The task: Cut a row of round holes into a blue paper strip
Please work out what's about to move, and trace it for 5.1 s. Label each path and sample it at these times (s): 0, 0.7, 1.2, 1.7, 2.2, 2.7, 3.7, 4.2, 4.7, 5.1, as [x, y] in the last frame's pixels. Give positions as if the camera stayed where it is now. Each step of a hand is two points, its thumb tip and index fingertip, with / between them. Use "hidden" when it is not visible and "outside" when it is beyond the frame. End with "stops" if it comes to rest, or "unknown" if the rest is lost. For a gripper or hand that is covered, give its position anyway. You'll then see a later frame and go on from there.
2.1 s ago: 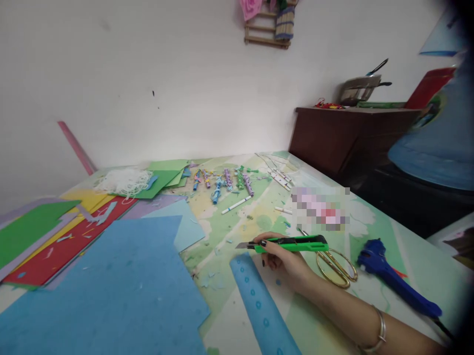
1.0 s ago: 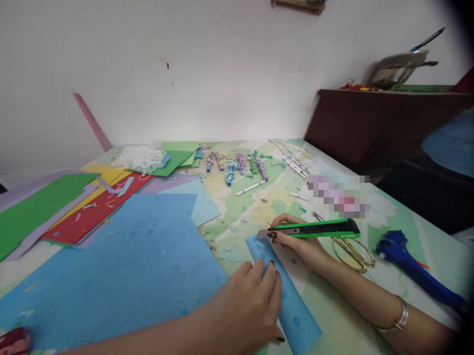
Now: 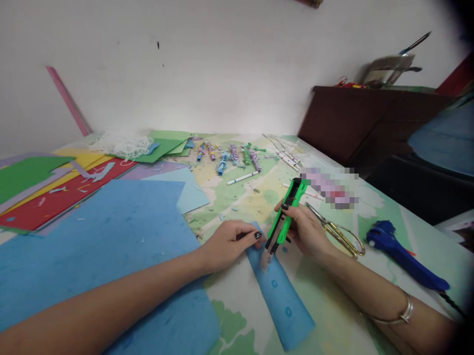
green utility knife: [284, 217] [292, 225] [291, 218] [290, 219] [290, 221] [290, 221] [293, 210] [291, 204] [295, 213] [309, 222]
blue paper strip with drawn circles: [277, 288] [275, 283] [275, 283] [275, 282] [275, 282] [275, 282] [276, 280] [277, 278] [284, 287] [284, 283]
left hand: [260, 235]/[264, 249] [259, 236]/[264, 247] [260, 240]/[263, 250] [259, 244]/[265, 248] [259, 244]/[265, 249] [259, 244]/[265, 249] [286, 327]/[271, 261] [281, 314]/[268, 246] [278, 308]/[279, 283] [279, 307]/[272, 272]
right hand: [281, 207]/[279, 212] [286, 201]/[283, 224] [288, 199]/[283, 218] unknown

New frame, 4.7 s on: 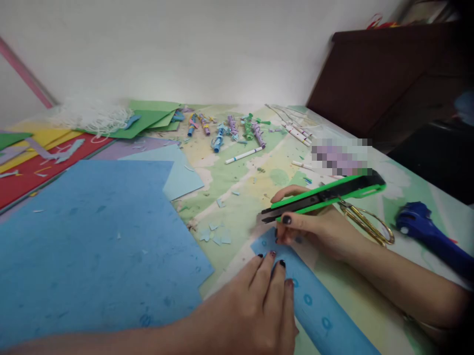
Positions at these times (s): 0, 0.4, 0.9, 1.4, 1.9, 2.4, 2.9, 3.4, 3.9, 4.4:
green utility knife: [320, 198] [345, 211] [335, 210] [328, 212] [326, 215] [326, 218] [332, 218] [331, 217] [331, 217] [335, 226]
left hand: [296, 318]/[295, 285] [296, 316]/[285, 271] [293, 316]/[285, 271] [290, 309]/[280, 267] [290, 311]/[281, 267] [291, 315]/[281, 269] [290, 309]/[281, 270] [290, 306]/[281, 269] [288, 305]/[281, 269] [280, 295]/[281, 268]
right hand: [284, 208]/[275, 203] [279, 229]/[272, 217] [266, 228]/[263, 228] [267, 231]/[260, 230] [269, 235]/[260, 232] [271, 234]/[261, 234] [270, 236]/[262, 235] stops

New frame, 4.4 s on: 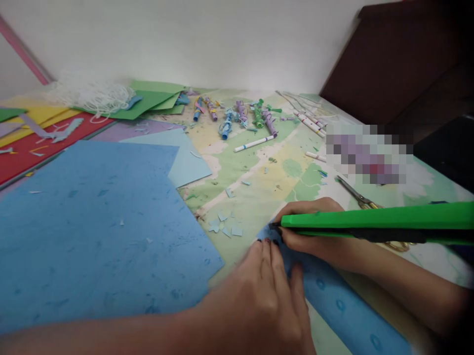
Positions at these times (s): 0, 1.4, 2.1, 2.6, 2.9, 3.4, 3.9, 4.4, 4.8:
green utility knife: [367, 223] [354, 199] [350, 198] [348, 202] [351, 206] [354, 204] [354, 208] [354, 207] [363, 226]
blue paper strip with drawn circles: [322, 285] [341, 285] [331, 255] [321, 248] [322, 251] [324, 253] [322, 253] [322, 253] [287, 244]
left hand: [297, 293]/[299, 265] [313, 291]/[302, 261] [294, 304]/[294, 262] [285, 295]/[290, 258] [286, 294]/[291, 260] [286, 298]/[291, 262] [286, 294]/[291, 260] [286, 298]/[290, 262] [287, 284]/[290, 271]
right hand: [284, 229]/[277, 231] [289, 230]/[303, 240] [290, 230]/[278, 227] [289, 229]/[277, 226] [286, 226]/[280, 230] [287, 227]/[281, 229] [284, 226]/[282, 229] [285, 226]/[283, 229] [285, 226]/[289, 236]

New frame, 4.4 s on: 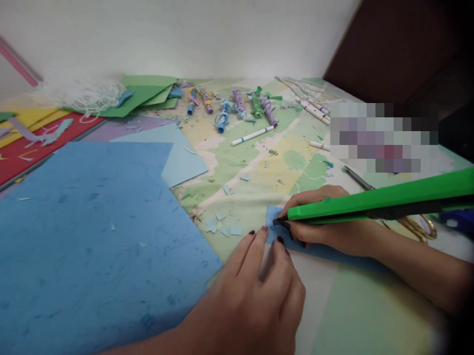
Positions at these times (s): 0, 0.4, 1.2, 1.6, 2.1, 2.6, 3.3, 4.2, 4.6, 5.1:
green utility knife: [367, 202] [378, 224] [398, 254] [397, 227] [371, 198] [358, 220] [360, 222] [362, 210] [364, 211] [367, 215]
blue paper strip with drawn circles: [330, 253] [290, 244] [275, 230] [275, 234] [276, 239] [279, 238] [280, 240] [298, 197] stops
left hand: [291, 302]/[294, 263] [290, 289]/[294, 274] [268, 208]/[273, 213] [269, 208]/[271, 210] [264, 216]/[263, 218] [265, 221]/[264, 216] [265, 220]/[264, 216] [261, 222]/[261, 219] stops
right hand: [288, 224]/[286, 228] [288, 225]/[292, 235] [294, 235]/[288, 242] [295, 236]/[295, 242] [288, 227]/[289, 235] [286, 231]/[290, 240] [287, 230]/[290, 239] [288, 229]/[291, 238] [290, 229]/[295, 239] [289, 230]/[296, 238]

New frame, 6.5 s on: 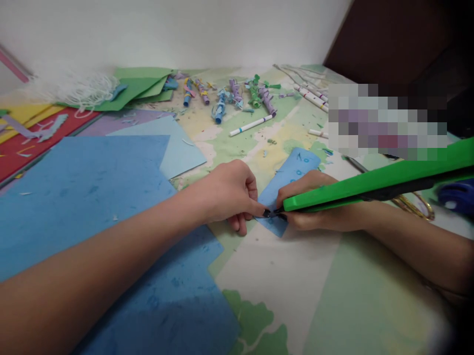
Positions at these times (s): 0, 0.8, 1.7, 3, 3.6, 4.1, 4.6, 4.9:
green utility knife: [367, 185] [376, 198] [375, 195] [379, 186] [383, 186] [384, 186] [388, 195] [389, 191]
blue paper strip with drawn circles: [287, 180] [287, 183] [275, 183] [257, 194] [258, 194] [258, 195] [260, 193] [256, 199]
left hand: [265, 216]/[257, 210] [267, 216]/[260, 206] [274, 212]/[266, 207] [275, 218]/[284, 198] [274, 220]/[285, 202] [276, 220]/[285, 201] [279, 224]/[282, 191] [281, 225]/[269, 193]
right hand: [290, 215]/[288, 221] [291, 216]/[298, 225] [299, 216]/[301, 225] [304, 216]/[305, 220] [305, 214]/[310, 221] [304, 214]/[308, 220] stops

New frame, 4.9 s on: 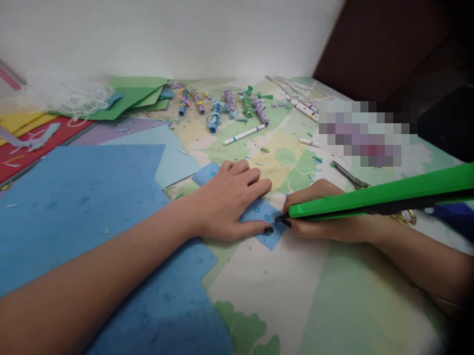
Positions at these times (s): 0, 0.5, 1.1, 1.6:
green utility knife: [370, 199] [370, 200] [376, 213] [386, 218]
left hand: [273, 232]/[261, 201] [270, 228]/[287, 201] [271, 229]/[274, 193] [270, 233]/[258, 208]

